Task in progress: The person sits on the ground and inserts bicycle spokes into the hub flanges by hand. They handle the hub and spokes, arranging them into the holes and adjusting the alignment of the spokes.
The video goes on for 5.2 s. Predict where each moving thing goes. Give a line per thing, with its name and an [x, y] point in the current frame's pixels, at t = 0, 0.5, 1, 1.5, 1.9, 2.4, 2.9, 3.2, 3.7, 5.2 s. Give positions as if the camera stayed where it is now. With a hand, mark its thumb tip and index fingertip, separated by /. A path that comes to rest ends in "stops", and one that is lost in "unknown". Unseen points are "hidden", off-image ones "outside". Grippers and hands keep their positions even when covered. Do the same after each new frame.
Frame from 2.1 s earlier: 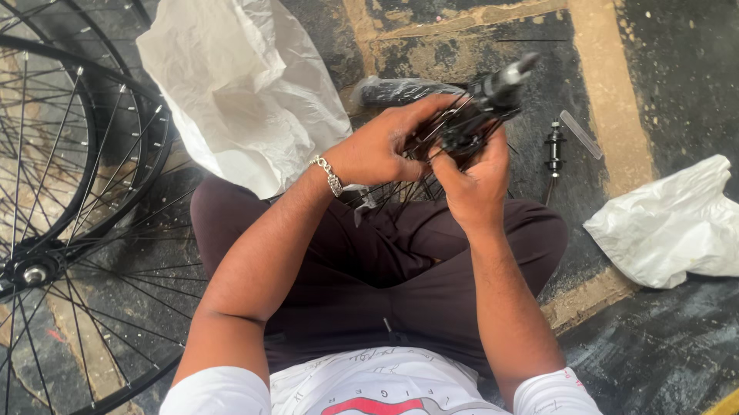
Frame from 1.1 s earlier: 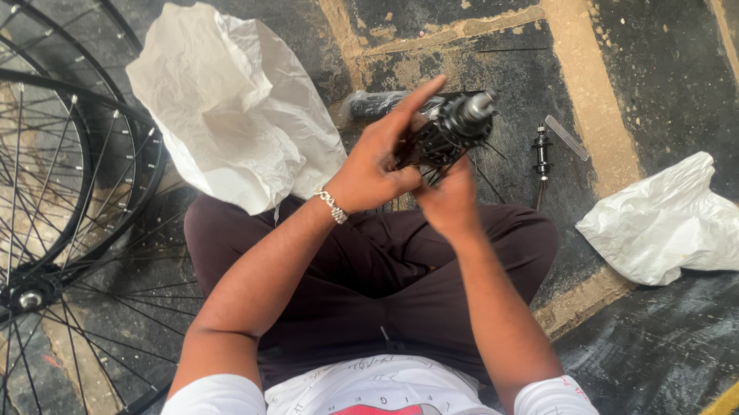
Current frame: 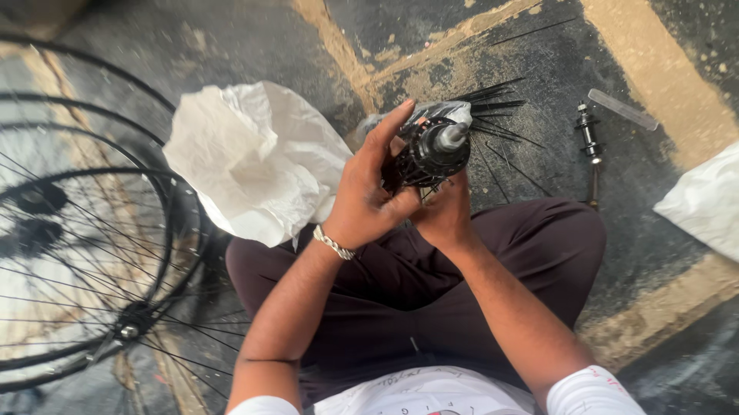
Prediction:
black wheel hub with spokes threaded in: [430, 153] [466, 135] [460, 138] [472, 164] [466, 177] [454, 142] [513, 88] [490, 79] [470, 87] [400, 191]
left hand: [412, 193]/[401, 106] [437, 185]/[436, 84] [420, 179]/[452, 86] [452, 202]/[492, 117] [445, 216]/[481, 131] [448, 203]/[455, 138] [454, 199]/[471, 99] [482, 171]/[441, 76] [513, 201]/[539, 144] [365, 79]/[370, 120]
right hand: [397, 189]/[412, 157] [439, 195]/[519, 140] [427, 216]/[494, 138] [416, 182]/[465, 146] [420, 182]/[454, 152] [509, 186]/[533, 167] [623, 137]/[672, 74] [609, 123]/[622, 63] [585, 115]/[603, 75] [417, 262]/[429, 266]

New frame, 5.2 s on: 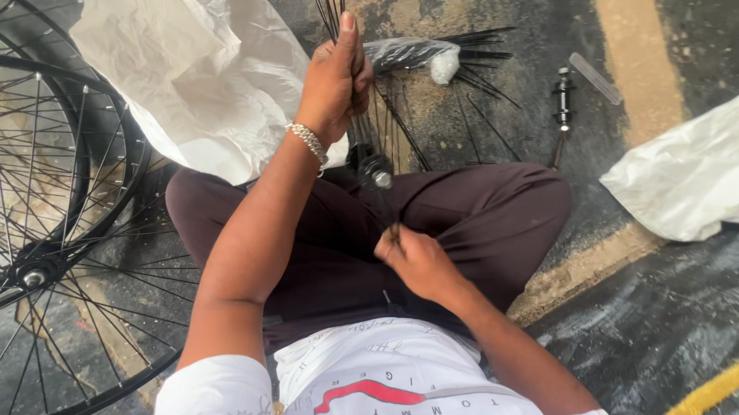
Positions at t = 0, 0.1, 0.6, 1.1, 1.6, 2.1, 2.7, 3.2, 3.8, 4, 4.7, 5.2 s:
black wheel hub with spokes threaded in: [369, 167] [353, 168] [364, 151] [367, 146] [365, 155] [379, 159] [372, 150] [359, 155] [350, 149] stops
bunch of loose black spokes: [395, 127] [395, 127] [388, 106] [385, 135] [383, 139] [391, 120] [461, 93] [477, 114] [449, 174] [434, 173] [411, 189] [425, 186]
left hand: [345, 15]/[344, 73] [343, 14]/[340, 72] [349, 6]/[349, 69] [347, 3]/[350, 67] [349, 9]/[351, 73] [355, 8]/[361, 67] [322, 7]/[336, 61] outside/[342, 55] [337, 5]/[347, 57] stops
right hand: [378, 247]/[389, 250] [388, 245]/[397, 237] [374, 138]/[408, 120] [375, 138]/[386, 135] [370, 158]/[379, 144] [394, 130]/[392, 137] [448, 100]/[438, 99] [445, 117]/[441, 111] [405, 157]/[409, 147] [395, 155]/[399, 145] [390, 157]/[389, 152] [403, 150]/[404, 143]

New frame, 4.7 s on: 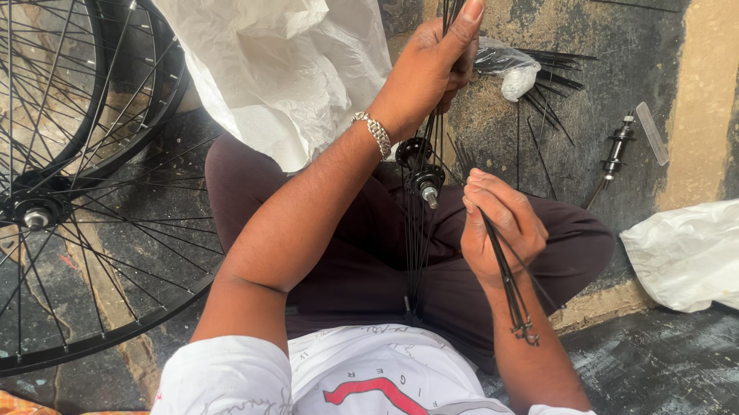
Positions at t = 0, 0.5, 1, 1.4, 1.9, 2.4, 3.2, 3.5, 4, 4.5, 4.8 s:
black wheel hub with spokes threaded in: [420, 168] [425, 172] [441, 179] [444, 183] [482, 191] [495, 180] [479, 174] [475, 171] [463, 165] [444, 155] [439, 153]
bunch of loose black spokes: [497, 244] [510, 244] [573, 295] [527, 287] [653, 330] [695, 311] [615, 300] [582, 306] [537, 275] [515, 300] [486, 280]
left hand: [471, 7]/[450, 71] [469, 2]/[452, 66] [475, 12]/[457, 71] [475, 14]/[460, 74] outside/[503, 37] outside/[561, 3] outside/[509, 46] outside/[518, 37] outside/[526, 17] outside outside/[502, 9]
right hand: [467, 190]/[470, 185] [482, 185]/[488, 180] [515, 228]/[525, 220] [487, 222]/[498, 214] [595, 270]/[607, 256] [622, 255]/[644, 243] [536, 223]/[560, 215] [520, 220]/[549, 220] [484, 241]/[495, 227] [498, 340]/[480, 326] [470, 308]/[462, 300]

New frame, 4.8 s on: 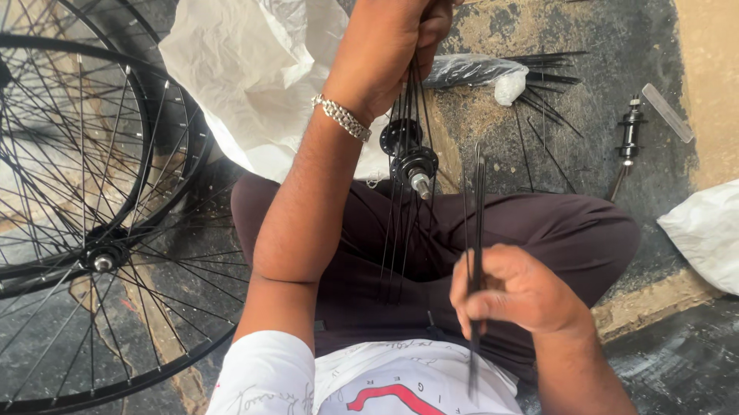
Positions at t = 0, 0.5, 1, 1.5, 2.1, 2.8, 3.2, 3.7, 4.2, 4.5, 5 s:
black wheel hub with spokes threaded in: [408, 153] [414, 151] [427, 153] [423, 153] [424, 151] [425, 152] [427, 149] [430, 149] [429, 151] [434, 146] [435, 145]
bunch of loose black spokes: [477, 267] [523, 236] [619, 252] [587, 264] [592, 288] [571, 273] [602, 276] [595, 283] [603, 259] [606, 266] [607, 248]
left hand: outside/[432, 25] outside/[420, 34] outside/[459, 5] outside outside/[456, 1] outside/[459, 1] outside outside/[450, 1] outside/[470, 11] outside/[476, 20] outside/[470, 21]
right hand: [464, 296]/[457, 291] [474, 252]/[466, 243] [610, 241]/[658, 210] [567, 236]/[603, 214] [599, 269]/[636, 251] [539, 227]/[572, 208] [510, 207]/[540, 191] [555, 251]/[588, 225] [547, 213]/[590, 179] [562, 225]/[605, 193] [569, 218]/[620, 183]

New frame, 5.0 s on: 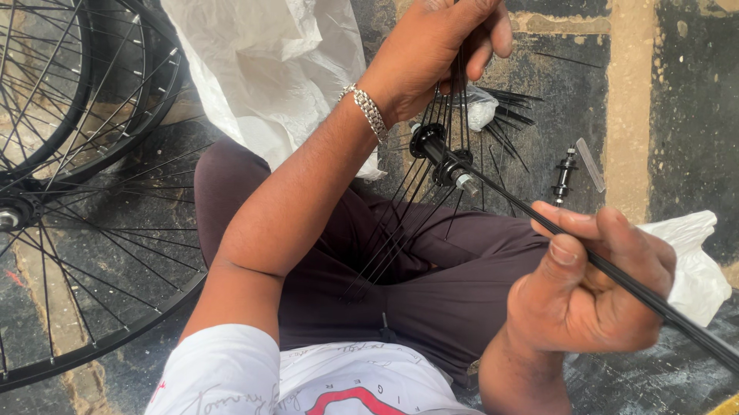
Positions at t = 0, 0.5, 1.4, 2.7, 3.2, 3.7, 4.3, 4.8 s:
black wheel hub with spokes threaded in: [440, 154] [436, 151] [434, 154] [446, 156] [461, 154] [463, 153] [458, 153] [459, 148]
bunch of loose black spokes: [600, 263] [599, 264] [593, 272] [564, 269] [581, 237] [590, 255] [589, 256] [583, 237]
left hand: outside/[497, 53] outside/[492, 50] outside/[490, 49] outside/[511, 49] outside/[509, 41] outside/[507, 32] outside/[502, 34] outside/[498, 26]
right hand: [575, 236]/[615, 213] [568, 230]/[604, 210] [534, 226]/[563, 208] [480, 191]/[490, 185] [497, 192]/[523, 177] [489, 185]/[507, 172] [490, 189]/[510, 173] [483, 210]/[510, 185]

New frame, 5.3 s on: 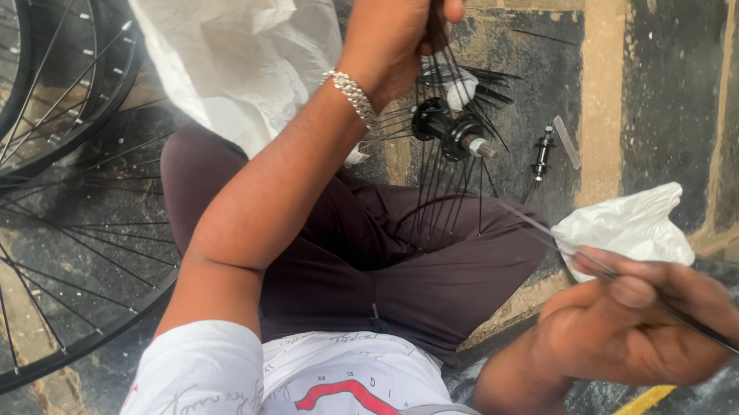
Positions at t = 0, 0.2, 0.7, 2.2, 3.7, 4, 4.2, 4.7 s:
black wheel hub with spokes threaded in: [446, 128] [445, 131] [439, 140] hidden hidden hidden hidden [442, 169]
bunch of loose black spokes: [629, 282] [612, 263] [559, 249] [575, 217] hidden hidden hidden hidden
left hand: outside/[448, 4] outside/[442, 6] outside/[432, 19] unknown
right hand: [640, 274]/[675, 268] [573, 224]/[595, 228] [485, 188]/[501, 183] [553, 189]/[566, 188] [473, 158]/[488, 135] [491, 145]/[505, 132] [514, 152]/[530, 137] [389, 222]/[423, 175]

